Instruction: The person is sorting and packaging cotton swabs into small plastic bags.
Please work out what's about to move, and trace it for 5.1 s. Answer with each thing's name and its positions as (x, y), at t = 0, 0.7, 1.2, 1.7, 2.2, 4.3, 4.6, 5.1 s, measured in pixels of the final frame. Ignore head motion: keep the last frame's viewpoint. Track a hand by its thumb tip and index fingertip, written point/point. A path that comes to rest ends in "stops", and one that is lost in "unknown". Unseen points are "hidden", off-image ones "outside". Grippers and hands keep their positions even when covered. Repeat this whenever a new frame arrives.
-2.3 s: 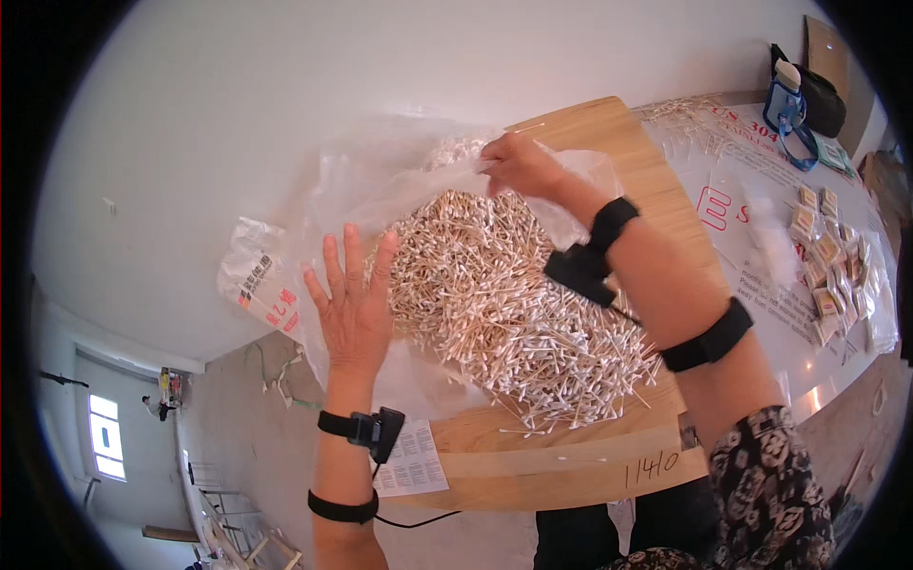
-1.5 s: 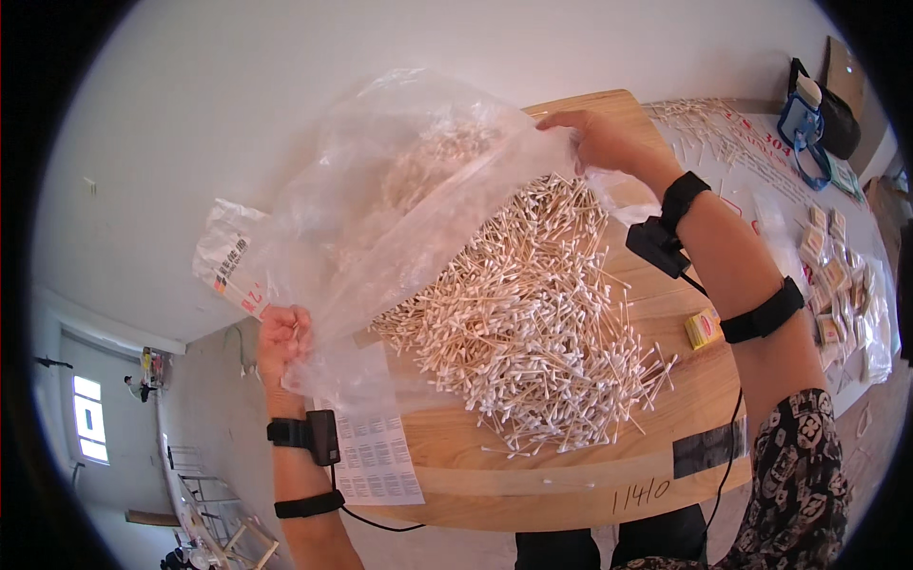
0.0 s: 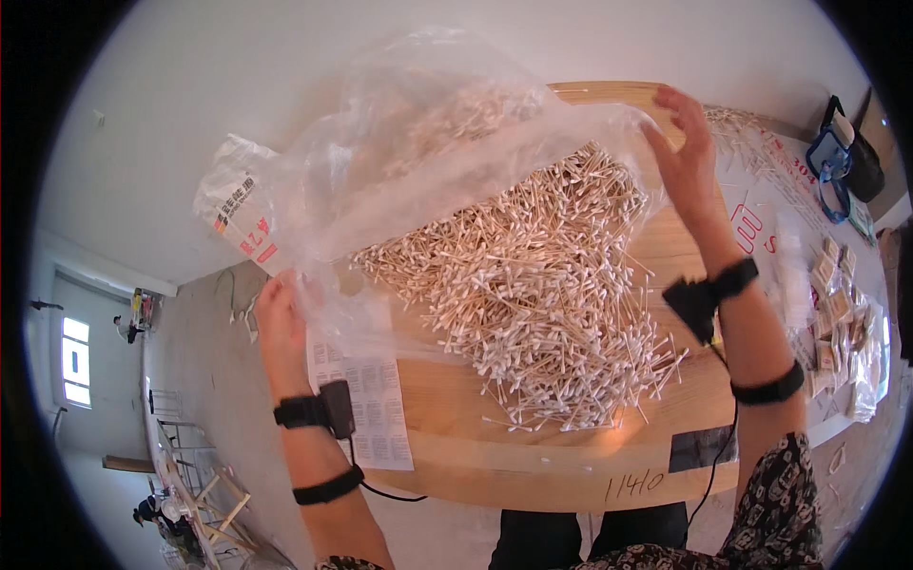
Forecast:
large clear plastic bag: (435, 157) (425, 178) (441, 156) stops
left hand: (288, 280)/(296, 267) (328, 368)/(301, 341) (394, 388)/(385, 367) (416, 373)/(419, 357) (420, 444)/(392, 416) (550, 468)/(542, 442) (541, 488)/(532, 460) (516, 509)/(502, 488)
right hand: (638, 130)/(650, 107) (520, 365)/(541, 282) (583, 440)/(594, 380) (557, 403)/(559, 348) (569, 429)/(564, 375) (534, 431)/(502, 401) (546, 407)/(504, 390) (545, 411)/(504, 391)

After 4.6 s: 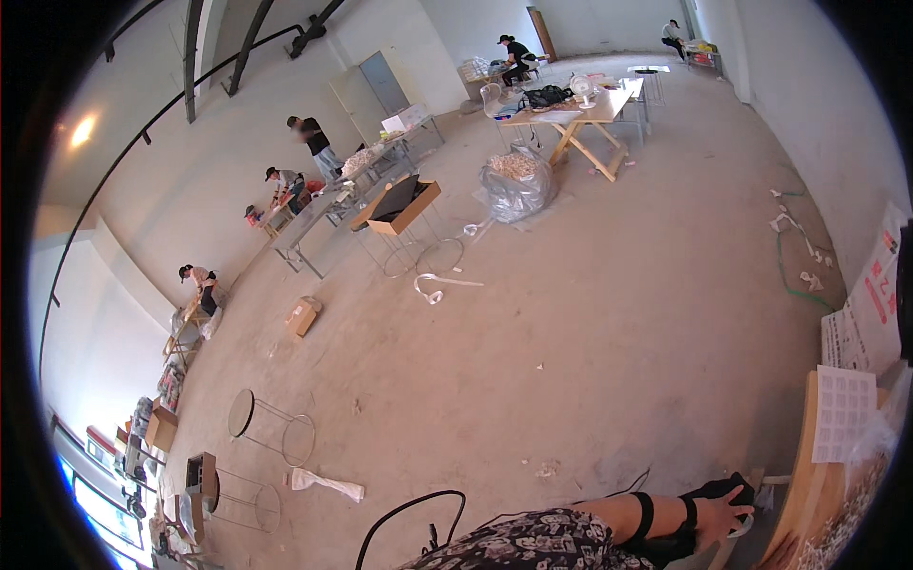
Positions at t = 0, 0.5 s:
left hand: (699, 552)/(720, 546) (693, 532)/(711, 521)

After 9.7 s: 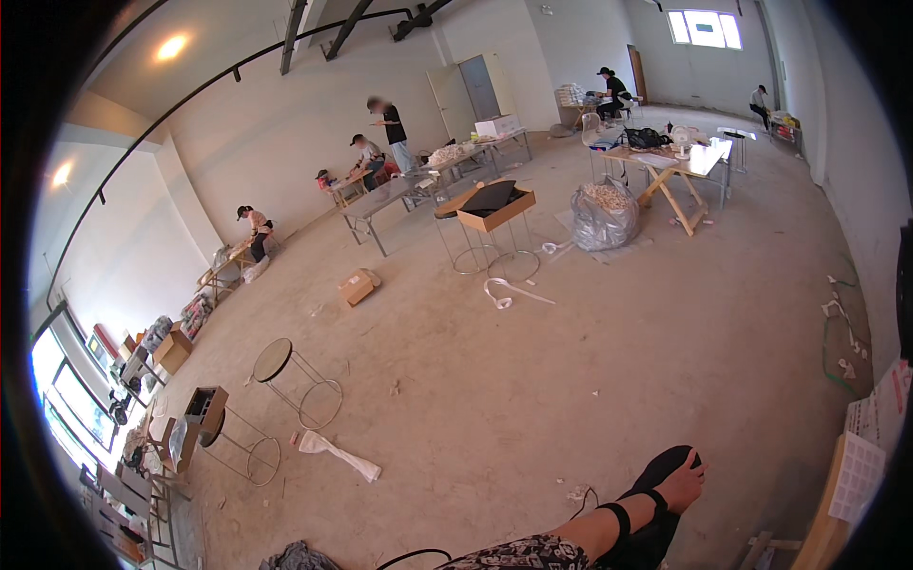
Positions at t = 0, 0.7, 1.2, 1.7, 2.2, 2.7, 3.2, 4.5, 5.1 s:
left hand: (684, 507)/(689, 493) (686, 506)/(688, 496) (694, 491)/(706, 444) (676, 523)/(709, 483) (640, 553)/(681, 521) (637, 545)/(651, 524) (622, 553)/(631, 542) (622, 554)/(627, 556) (667, 544)/(668, 539)

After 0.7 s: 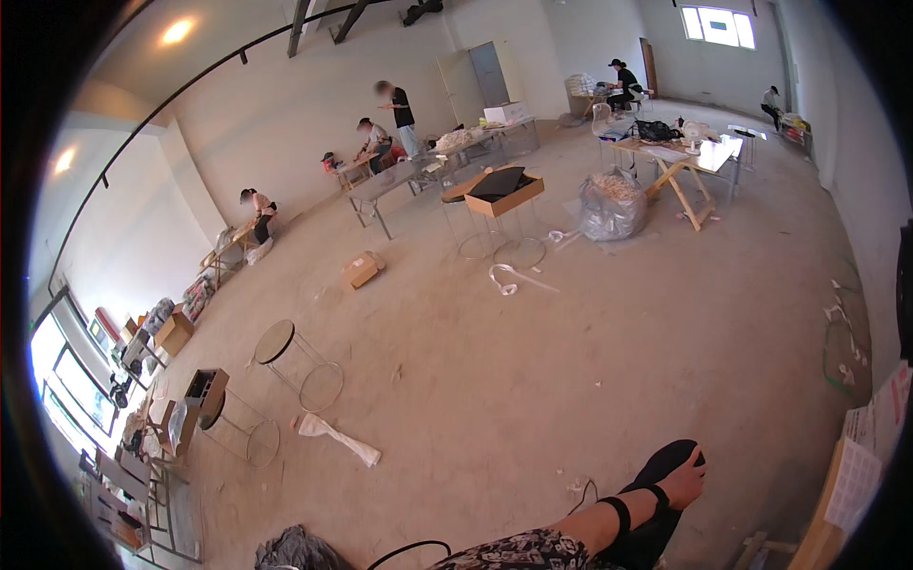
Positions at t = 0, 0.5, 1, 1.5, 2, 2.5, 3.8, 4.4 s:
left hand: (685, 502)/(688, 492) (695, 487)/(709, 441) (676, 519)/(710, 480) (640, 547)/(681, 517) (636, 539)/(651, 518) (622, 547)/(630, 535) (622, 548)/(626, 550) (665, 539)/(666, 535)

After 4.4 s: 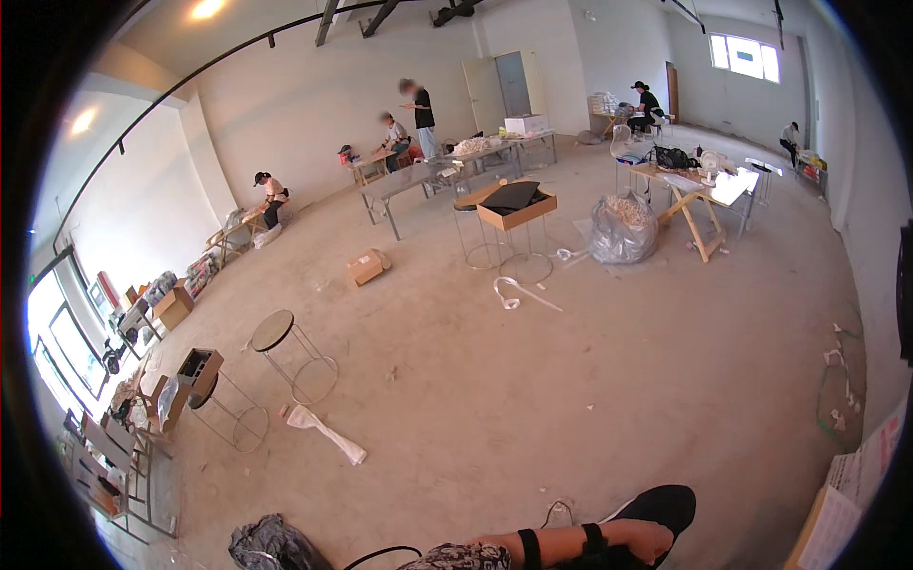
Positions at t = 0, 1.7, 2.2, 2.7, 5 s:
left hand: (638, 568)/(639, 564) (653, 558)/(647, 559) (653, 558)/(645, 560) (653, 559)/(645, 560) (648, 551)/(641, 551)

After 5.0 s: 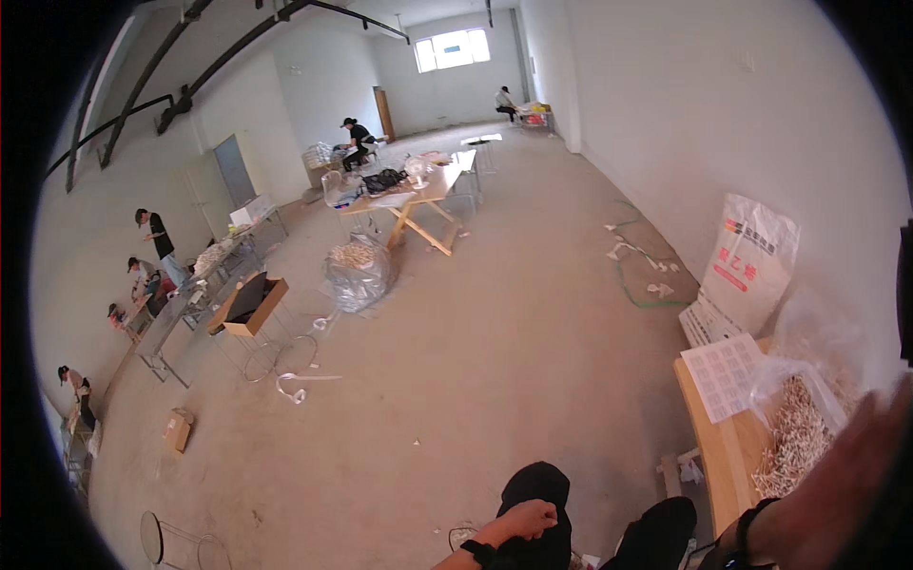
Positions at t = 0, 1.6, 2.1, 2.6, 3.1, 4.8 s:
left hand: (551, 522)/(546, 526) (548, 525)/(543, 530) (557, 527)/(551, 528) outside/(684, 549) (695, 560)/(700, 559) unknown

